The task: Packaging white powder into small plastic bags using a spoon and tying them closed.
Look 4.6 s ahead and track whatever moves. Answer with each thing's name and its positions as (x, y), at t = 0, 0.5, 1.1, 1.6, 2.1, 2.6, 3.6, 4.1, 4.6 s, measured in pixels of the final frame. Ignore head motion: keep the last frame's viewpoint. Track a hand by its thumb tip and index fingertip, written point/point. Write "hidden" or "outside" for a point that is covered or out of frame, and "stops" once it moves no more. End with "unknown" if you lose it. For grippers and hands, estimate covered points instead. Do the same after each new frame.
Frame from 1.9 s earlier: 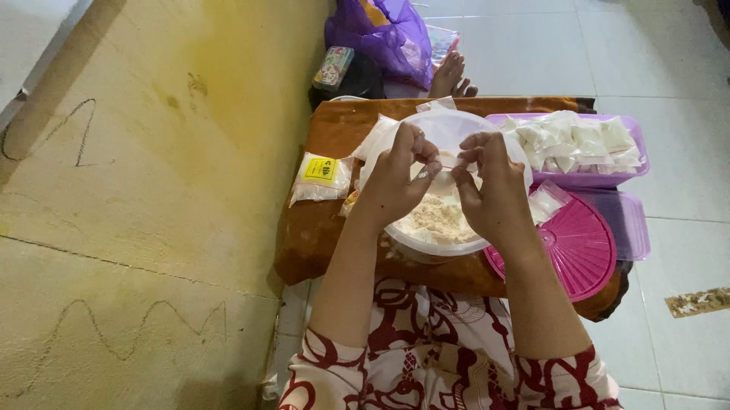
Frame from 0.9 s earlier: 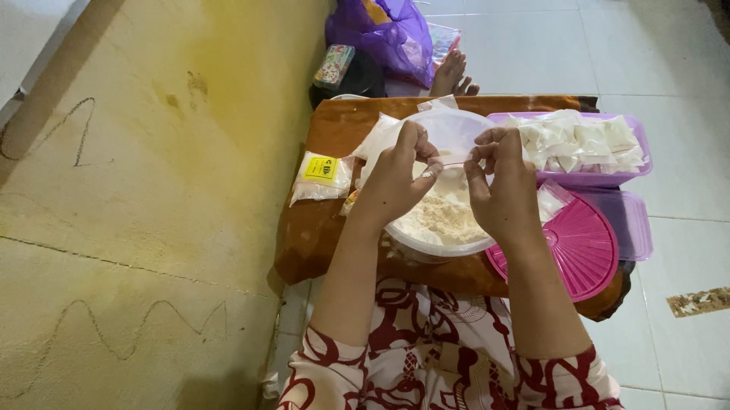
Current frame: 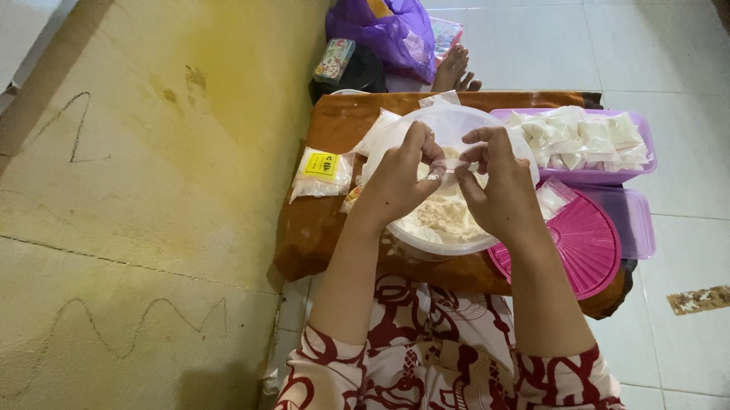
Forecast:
small clear zip bag of white powder: (452, 164) (451, 163) (451, 161) (467, 151) (578, 216) (572, 202) (570, 208) stops
left hand: (435, 175)/(433, 151) (439, 172)/(430, 152) (440, 162)/(416, 150) (443, 157)/(417, 146) (442, 154)/(426, 141) (439, 154)/(422, 143) (445, 153)/(426, 152) (376, 139)/(355, 139) (357, 212)/(352, 208)
right hand: (463, 171)/(469, 140) (462, 171)/(467, 144) (461, 164)/(463, 144) (480, 146)/(488, 145) (594, 210)/(599, 206) (597, 198)/(605, 197) (445, 177)/(449, 179) (435, 183)/(442, 182) (440, 179)/(449, 183)

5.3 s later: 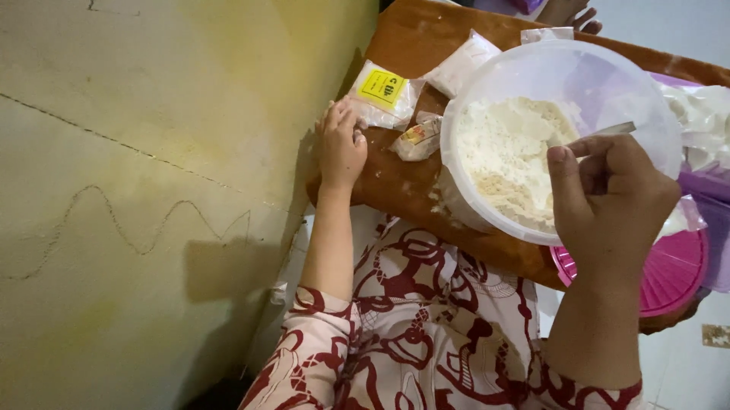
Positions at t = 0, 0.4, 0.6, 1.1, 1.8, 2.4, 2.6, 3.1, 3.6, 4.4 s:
small clear zip bag with red seal line: hidden hidden hidden hidden (371, 136) (569, 139) (578, 137) (578, 134) (576, 142) (567, 154)
plastic packet with yellow label: (382, 96) (382, 96) (382, 96) (382, 97) (393, 112) (397, 126) stops
left hand: (354, 135)/(359, 125) (355, 130)/(364, 115) (355, 127)/(364, 105) (355, 126)/(359, 111) (372, 132)/(374, 123) (574, 143)/(574, 102) (579, 148)/(571, 105) (559, 145)/(568, 108) (560, 155)/(562, 99) (559, 151)/(555, 102)
right hand: (561, 147)/(576, 160) (558, 147)/(574, 159) (557, 150)/(573, 159) (557, 148)/(574, 161) (555, 155)/(566, 163) (593, 156)/(600, 135) (574, 162)/(586, 148) (592, 151)/(603, 134) (602, 151)/(610, 140) (574, 161)/(581, 146)

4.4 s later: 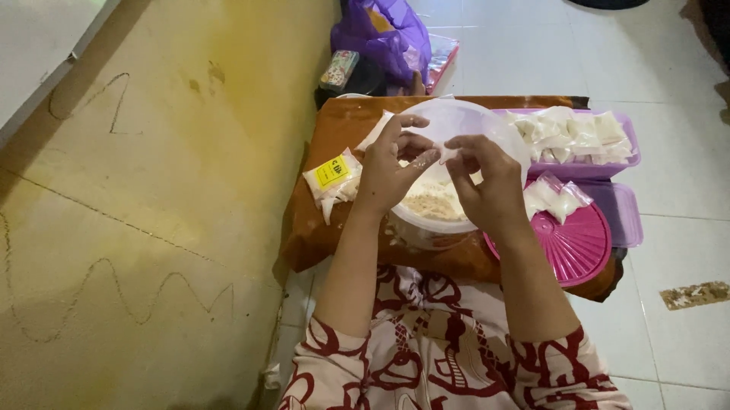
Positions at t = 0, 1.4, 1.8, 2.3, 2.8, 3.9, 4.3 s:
small clear zip bag with red seal line: (445, 155) (439, 173) (432, 178) (430, 178) (431, 180) (426, 164) (424, 166)
long metal spoon: (471, 150) (471, 150) (471, 150) (471, 150) (471, 150) (471, 150) (451, 165)
left hand: (440, 155)/(426, 126) (461, 200)/(446, 151) (450, 195)/(441, 154) (441, 195)/(432, 167) (447, 189)/(430, 159) (448, 176)/(423, 156) (446, 174)/(421, 155)
right hand: (451, 159)/(448, 147) (463, 164)/(448, 178) (445, 170)/(439, 187) (433, 190)/(433, 185) (446, 188)/(436, 191) (466, 160)/(475, 128) (459, 165)/(458, 164)

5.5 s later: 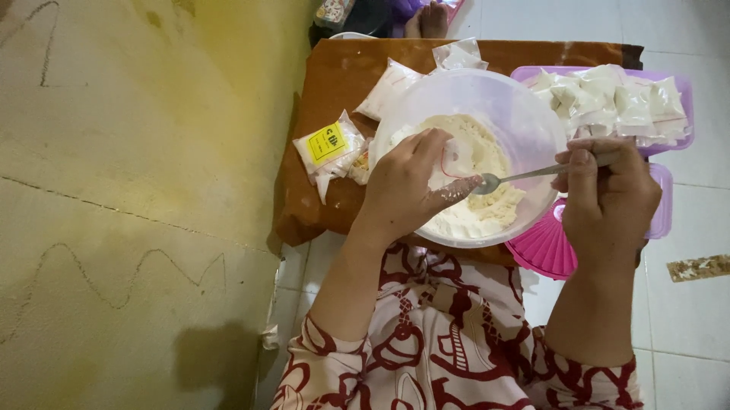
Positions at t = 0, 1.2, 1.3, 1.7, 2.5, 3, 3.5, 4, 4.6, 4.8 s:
small clear zip bag with red seal line: (453, 163) (461, 180) (461, 181) (463, 179) (461, 175) (459, 171) (455, 170) (456, 169) (467, 177) (466, 181)
long metal spoon: (541, 172) (565, 193) (536, 202) (535, 197) (544, 196) (577, 183) (531, 173) (526, 180) (591, 172) (590, 173)
left hand: (476, 179)/(447, 146) (479, 197)/(450, 174) (478, 198)/(451, 173) (484, 192)/(448, 180) (483, 190)/(450, 174) (481, 189)/(452, 156) (479, 185)/(452, 150) (481, 186)/(450, 153) (480, 196)/(446, 176) (482, 201)/(447, 178)
right hand: (583, 153)/(578, 153) (624, 173)/(623, 176) (579, 191)/(590, 188) (598, 209)/(609, 212) (628, 218)/(646, 224) (646, 176)/(651, 171) (569, 164)/(570, 158) (572, 164)/(568, 158) (667, 159)/(674, 153) (715, 163)/(700, 155)

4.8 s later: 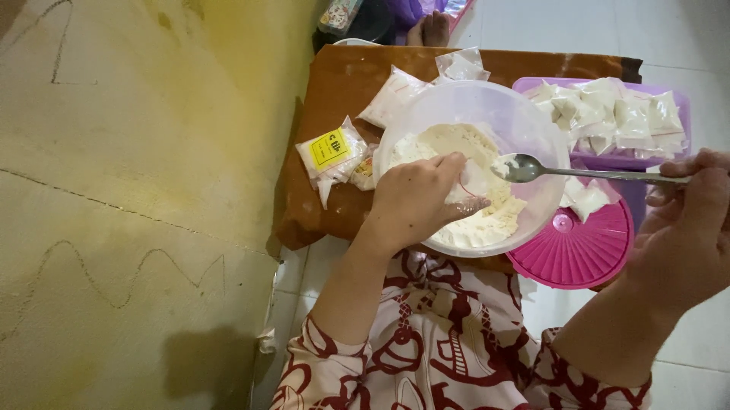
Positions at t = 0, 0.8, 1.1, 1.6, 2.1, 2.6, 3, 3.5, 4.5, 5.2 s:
long metal spoon: (597, 174) (596, 186) (562, 191) (542, 186) (547, 188) (600, 189) (544, 203) (527, 211) (547, 208) (542, 181)
left hand: (485, 202)/(451, 179) (484, 188)/(452, 169) (478, 183)/(454, 163) (484, 195)/(452, 167) (485, 200)/(453, 171) (478, 217)/(451, 187) (479, 214)/(452, 182) (483, 200)/(451, 184) (483, 204)/(458, 174) (482, 196)/(454, 164)
right hand: (716, 167)/(702, 159) (726, 224)/(692, 220) (607, 180)/(611, 177) (578, 173)/(577, 168) (584, 170)/(584, 169) (691, 182)/(687, 178) (615, 200)/(622, 200) (578, 248)/(594, 252) (665, 234)/(664, 248) (574, 183)/(582, 173)

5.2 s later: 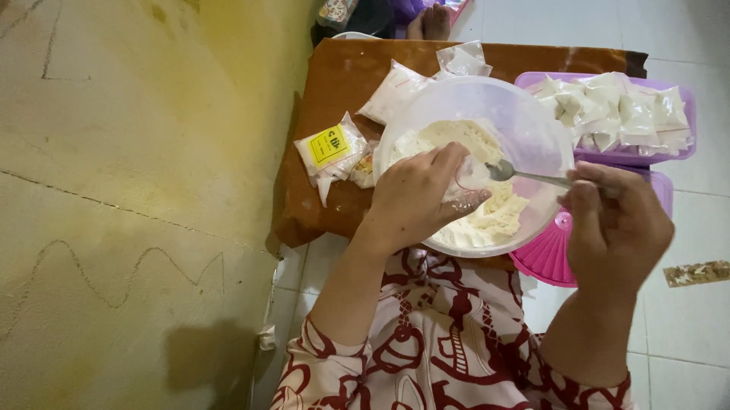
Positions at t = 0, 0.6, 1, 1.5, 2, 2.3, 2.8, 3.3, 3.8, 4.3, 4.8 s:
small clear zip bag with red seal line: (470, 177) (468, 177) (471, 181) (474, 187) (470, 189) (469, 183) (461, 163) (460, 165) (463, 171) (466, 174) (472, 180)
long metal spoon: (546, 179) (536, 184) (562, 182) (599, 188) (541, 207) (531, 207) (590, 185) (561, 191) (535, 187) (536, 192) (588, 186)
left hand: (485, 194)/(457, 161) (483, 195)/(459, 163) (484, 197)/(456, 166) (483, 205)/(456, 178) (487, 202)/(455, 173) (483, 193)/(460, 166) (476, 182)/(455, 140) (479, 183)/(455, 151) (481, 188)/(453, 156) (484, 192)/(453, 158) (487, 200)/(454, 162)
right hand: (579, 181)/(588, 171) (565, 177)/(568, 168) (606, 172)/(609, 168) (717, 196)/(706, 189) (606, 236)/(630, 240) (597, 236)/(617, 247) (695, 220)/(697, 216) (621, 192)/(624, 189) (573, 184)/(572, 177) (565, 182)/(566, 177) (652, 179)/(652, 178)

